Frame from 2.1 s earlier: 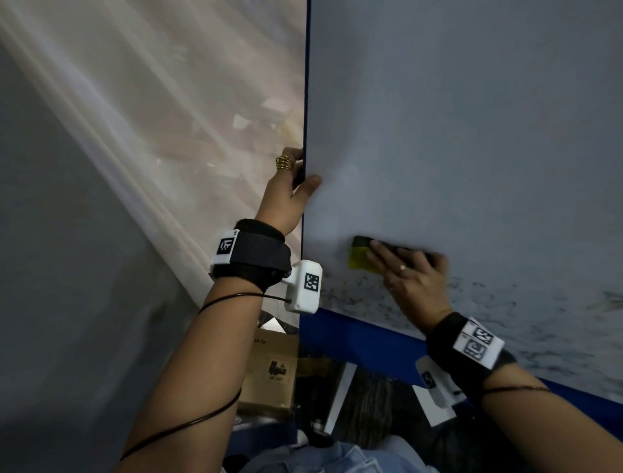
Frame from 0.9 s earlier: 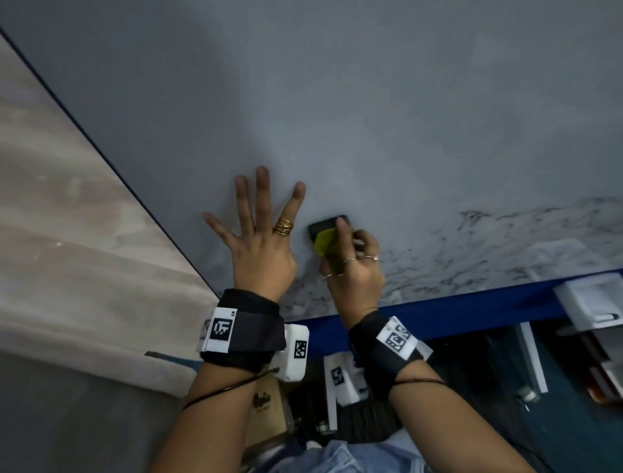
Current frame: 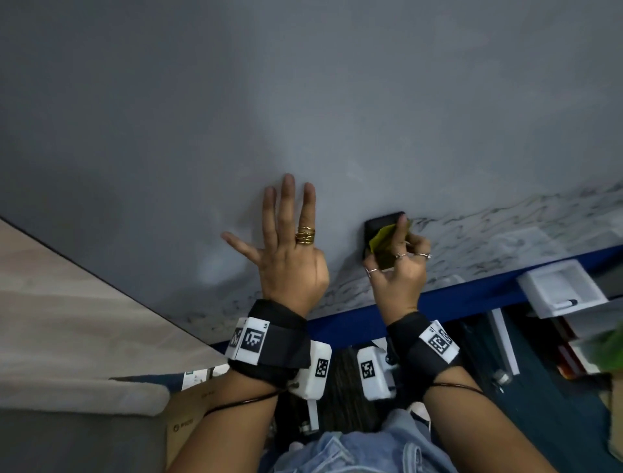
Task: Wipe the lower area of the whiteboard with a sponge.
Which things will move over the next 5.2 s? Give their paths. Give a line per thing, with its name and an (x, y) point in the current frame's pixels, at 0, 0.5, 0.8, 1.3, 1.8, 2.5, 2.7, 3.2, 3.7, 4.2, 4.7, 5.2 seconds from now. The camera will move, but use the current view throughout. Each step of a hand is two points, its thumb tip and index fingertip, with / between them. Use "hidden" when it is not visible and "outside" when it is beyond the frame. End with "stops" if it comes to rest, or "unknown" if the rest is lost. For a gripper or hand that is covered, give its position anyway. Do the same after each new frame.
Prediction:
yellow and black sponge eraser: (386, 240) (413, 224) (435, 219) (477, 207) (523, 200) (551, 195) (559, 203) (558, 242) (544, 225) (600, 222) (608, 220) (597, 223)
left hand: (306, 248)/(305, 182) (313, 250)/(301, 183) (350, 257)/(328, 192) (397, 234)/(443, 171) (408, 224)/(448, 161) (496, 203)/(554, 133) (491, 199)/(559, 132) (491, 212)/(562, 142) (476, 212)/(546, 145) (526, 200)/(572, 141) (543, 202)/(596, 144) (554, 200)/(612, 144)
right hand: (370, 256)/(406, 211) (390, 240)/(434, 206) (408, 236)/(458, 199) (448, 224)/(508, 191) (502, 206)/(568, 177) (535, 196)/(608, 175) (560, 195)/(599, 182) (576, 227)/(578, 220) (552, 205)/(541, 206) (606, 203)/(602, 209) (616, 201)/(611, 202) (603, 206)/(601, 195)

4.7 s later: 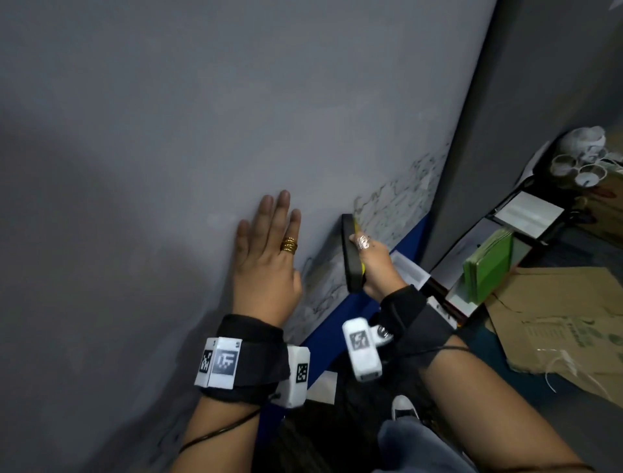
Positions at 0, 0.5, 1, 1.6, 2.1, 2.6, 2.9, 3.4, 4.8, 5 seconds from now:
yellow and black sponge eraser: (352, 253) (350, 255) (352, 247) (351, 248) (378, 231) (386, 221) (414, 197) (422, 186) (441, 167) (449, 158)
left hand: (284, 272)/(290, 209) (294, 265)/(300, 206) (300, 258)/(301, 202) (332, 229)/(327, 171) (356, 202)/(356, 147) (348, 194)/(358, 141) (352, 193)/(356, 141) (383, 184)/(371, 131) (395, 166)/(415, 113) (402, 162)/(417, 111)
right hand: (351, 233)/(345, 238) (346, 239)/(342, 229) (350, 234)/(340, 226) (351, 233)/(350, 217) (375, 216)/(369, 211) (387, 212)/(379, 203) (413, 176)/(407, 181) (420, 164)/(414, 172) (442, 153)/(436, 156) (448, 145)/(449, 152)

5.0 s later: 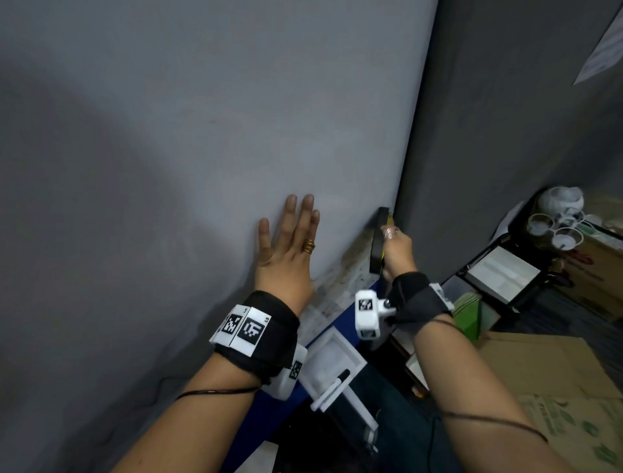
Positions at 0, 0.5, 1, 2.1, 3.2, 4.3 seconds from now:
yellow and black sponge eraser: (380, 240) (380, 255) (343, 262) (389, 224) (382, 235) (339, 289)
left hand: (295, 262)/(314, 203) (287, 263)/(312, 203) (290, 261)/(310, 204) (289, 267)/(308, 208) (286, 270)/(309, 210) (268, 315)/(277, 248)
right hand: (380, 225)/(379, 234) (380, 236)/(370, 245) (345, 252)/(345, 235) (394, 204)/(387, 213) (384, 220)/(377, 227) (345, 276)/(350, 262)

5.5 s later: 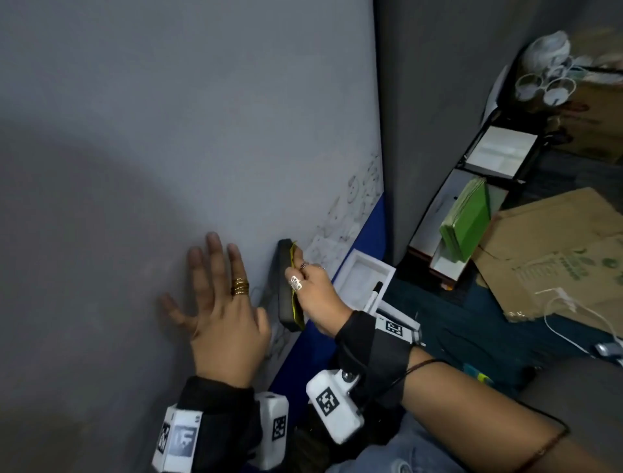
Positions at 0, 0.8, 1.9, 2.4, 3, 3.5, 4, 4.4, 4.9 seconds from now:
yellow and black sponge eraser: (288, 285) (239, 369) (223, 383) (202, 417) outside outside outside outside outside
left hand: (249, 314)/(228, 251) (163, 463)/(123, 387) outside/(29, 470) outside outside outside outside outside outside
right hand: (293, 272)/(292, 271) (233, 349)/(223, 347) (223, 362)/(212, 362) (193, 410)/(213, 372) outside outside outside outside outside

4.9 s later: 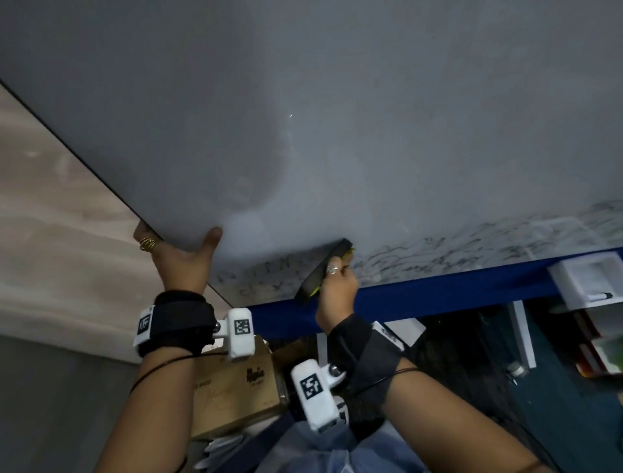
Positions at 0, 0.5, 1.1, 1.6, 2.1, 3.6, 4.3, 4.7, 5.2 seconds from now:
yellow and black sponge eraser: (324, 270) (333, 291) (253, 306) (233, 265) (250, 274) (284, 261) (354, 241) (423, 244) (431, 247)
left hand: (217, 233)/(159, 216) (217, 232)/(163, 214) (193, 233)/(162, 213) (196, 237)/(168, 219) (195, 237)/(163, 220) (194, 237)/(169, 223) (284, 241)/(326, 195) (279, 237)/(323, 195) (337, 232)/(371, 195)
right hand: (331, 261)/(322, 258) (336, 278)/(328, 281) (252, 323)/(254, 299) (230, 287)/(230, 290) (240, 297)/(237, 295) (286, 278)/(247, 273) (342, 255)/(361, 221) (406, 250)/(440, 225) (412, 257)/(445, 228)

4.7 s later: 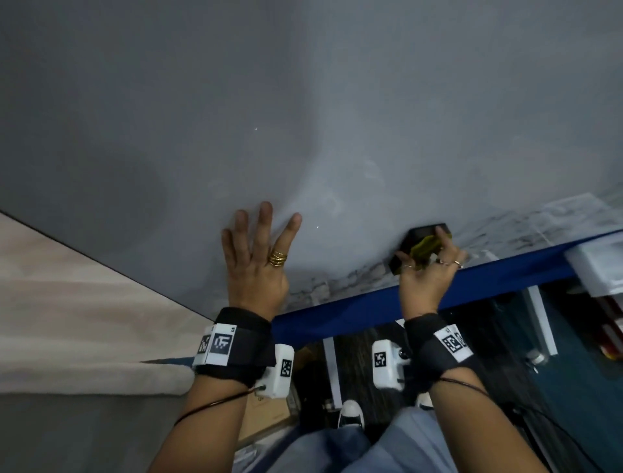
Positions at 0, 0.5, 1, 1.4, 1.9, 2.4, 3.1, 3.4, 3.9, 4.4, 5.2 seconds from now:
yellow and black sponge eraser: (421, 247) (430, 249) (445, 238) (540, 219) (609, 204) outside outside outside outside outside outside
left hand: (256, 257)/(294, 210) (320, 247)/(350, 206) (404, 234)/(452, 180) (428, 244)/(482, 174) (528, 211)/(572, 161) (525, 216)/(582, 159) outside outside outside outside outside
right hand: (403, 255)/(438, 225) (410, 261)/(444, 228) (423, 250)/(452, 224) (520, 219)/(569, 200) (610, 196)/(620, 195) outside outside outside outside outside outside

